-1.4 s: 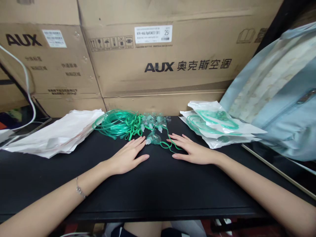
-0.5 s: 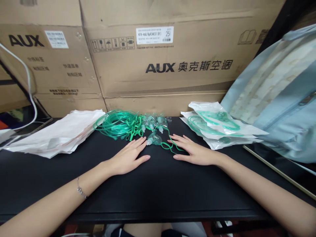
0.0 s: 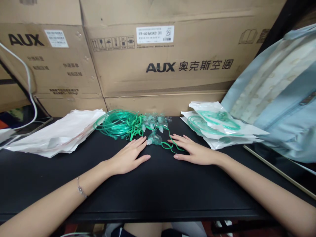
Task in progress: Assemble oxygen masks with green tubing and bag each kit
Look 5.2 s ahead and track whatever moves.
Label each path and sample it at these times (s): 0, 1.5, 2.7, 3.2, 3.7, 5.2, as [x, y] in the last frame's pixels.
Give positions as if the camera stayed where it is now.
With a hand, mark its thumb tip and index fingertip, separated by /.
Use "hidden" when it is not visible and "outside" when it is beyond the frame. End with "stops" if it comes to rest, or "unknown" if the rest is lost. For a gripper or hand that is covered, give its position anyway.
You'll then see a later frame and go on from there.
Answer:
green oxygen tubing: hidden [121, 109] [145, 144] [146, 144] [146, 144] [152, 149]
left hand: [150, 156]/[149, 141] [113, 74]/[114, 75] [131, 115]/[129, 99] [136, 120]/[136, 120] [154, 118]/[156, 114] [138, 110]/[143, 106]

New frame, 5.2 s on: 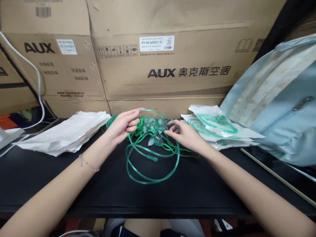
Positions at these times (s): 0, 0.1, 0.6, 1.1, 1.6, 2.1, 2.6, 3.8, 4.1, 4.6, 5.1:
green oxygen tubing: [152, 150] [152, 151] [158, 156] [160, 163] [157, 166] [157, 164] [158, 165] [153, 188] [153, 189] stops
clear oxygen mask with green strap: [156, 140] [156, 140] [156, 140] [156, 140] [156, 140] [156, 140] [156, 140] [152, 122] [144, 121] [145, 122] [147, 123]
left hand: [140, 113]/[144, 110] [141, 114]/[144, 110] [155, 122]/[155, 123] [149, 136]/[150, 136] [130, 117]/[132, 117] [155, 124]/[154, 127] [161, 119]/[161, 124] [155, 123]/[152, 120] [143, 120]/[144, 119] [148, 122]/[143, 109] [151, 124]/[146, 115]
right hand: [166, 131]/[167, 127] [166, 128]/[166, 128] [165, 133]/[163, 110] [174, 118]/[171, 121] [175, 119]/[170, 119] [180, 115]/[175, 113] [170, 125]/[160, 113] [160, 140]/[153, 144] [160, 135]/[158, 139] [161, 135]/[166, 143] [161, 137]/[164, 143]

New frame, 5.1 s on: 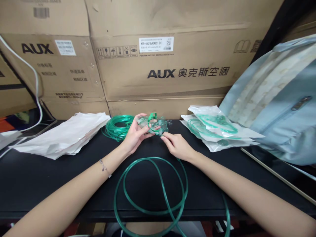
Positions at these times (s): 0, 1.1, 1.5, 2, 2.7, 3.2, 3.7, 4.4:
green oxygen tubing: [154, 193] [154, 194] [155, 193] [160, 193] [161, 191] [161, 188] [160, 182] [159, 182]
clear oxygen mask with green strap: [148, 124] [149, 128] [149, 121] [157, 125] [158, 128] [157, 131] [152, 130] [157, 133]
left hand: [152, 125]/[147, 116] [155, 128]/[149, 123] [155, 127]/[153, 114] [162, 135]/[165, 120] [166, 136]/[169, 115] [164, 139]/[164, 130] [160, 135]/[151, 132] [163, 139]/[166, 125]
right hand: [161, 138]/[164, 144] [162, 139]/[163, 145] [160, 135]/[158, 133] [166, 129]/[164, 122] [166, 125]/[161, 124] [164, 133]/[162, 130] [178, 138]/[168, 132] [159, 132]/[159, 137]

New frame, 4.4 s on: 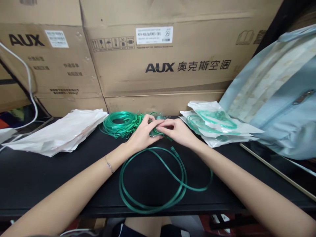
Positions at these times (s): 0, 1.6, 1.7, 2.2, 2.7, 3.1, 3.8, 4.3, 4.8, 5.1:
green oxygen tubing: [157, 178] [167, 169] [167, 170] [171, 175] [177, 177] [183, 159] [183, 166] [181, 168] [181, 168] [178, 171]
clear oxygen mask with green strap: [155, 129] [122, 111] [122, 115] [132, 130] [135, 138] [130, 134] [133, 144] [141, 147] stops
left hand: [162, 136]/[164, 121] [133, 111]/[124, 113] [133, 116]/[122, 116] [144, 136]/[131, 134] [142, 144]/[134, 142] [139, 141]/[129, 139] [138, 154]/[133, 148] [137, 149]/[140, 134] [164, 153]/[171, 149] [157, 148]/[161, 150]
right hand: [158, 128]/[157, 133] [167, 145]/[163, 143] [166, 148]/[164, 146] [167, 135]/[168, 137] [168, 151]/[163, 153] [200, 93]/[181, 105] [187, 140]/[185, 145] [173, 142]/[168, 140] [211, 157]/[205, 155] [214, 165]/[201, 156]

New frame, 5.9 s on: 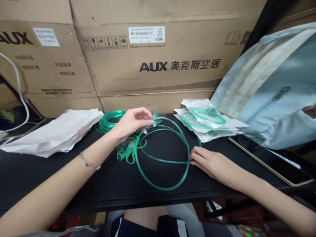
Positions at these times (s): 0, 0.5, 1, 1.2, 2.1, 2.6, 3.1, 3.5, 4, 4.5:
green oxygen tubing: [164, 153] [183, 142] [172, 139] [175, 141] [204, 139] [202, 138] [163, 151] [159, 150] [155, 156] [156, 154]
clear oxygen mask with green strap: [126, 149] [126, 149] [126, 149] [126, 149] [126, 149] [123, 147] [129, 150] [121, 144] [120, 144] [108, 143]
left hand: [156, 122]/[152, 120] [218, 107]/[247, 99] [239, 161]/[248, 152] [235, 177]/[247, 163] [164, 141]/[160, 128] [134, 123]/[134, 117] [140, 155]/[143, 140] [125, 150]/[119, 127] [123, 150]/[117, 131] [108, 152]/[111, 135]
right hand: [192, 160]/[193, 164] [184, 134]/[188, 140] [182, 152]/[175, 153] [213, 167]/[217, 178] [238, 115]/[238, 98] [225, 122]/[223, 119] [187, 151]/[204, 155] [154, 137]/[156, 137] [115, 132]/[122, 137] [148, 144]/[146, 147]

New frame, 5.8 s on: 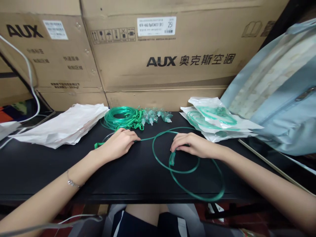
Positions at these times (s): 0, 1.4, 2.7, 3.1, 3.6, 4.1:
green oxygen tubing: [184, 161] [178, 135] [169, 148] [172, 150] [174, 151] [170, 147]
left hand: [135, 140]/[140, 142] [160, 135]/[164, 124] [160, 140]/[168, 133] [160, 145]/[167, 139] [162, 139]/[165, 137] [151, 139]/[151, 139]
right hand: [176, 149]/[171, 154] [166, 149]/[162, 149] [171, 148]/[160, 150] [179, 138]/[171, 134] [177, 136]/[174, 136] [189, 119]/[185, 119]

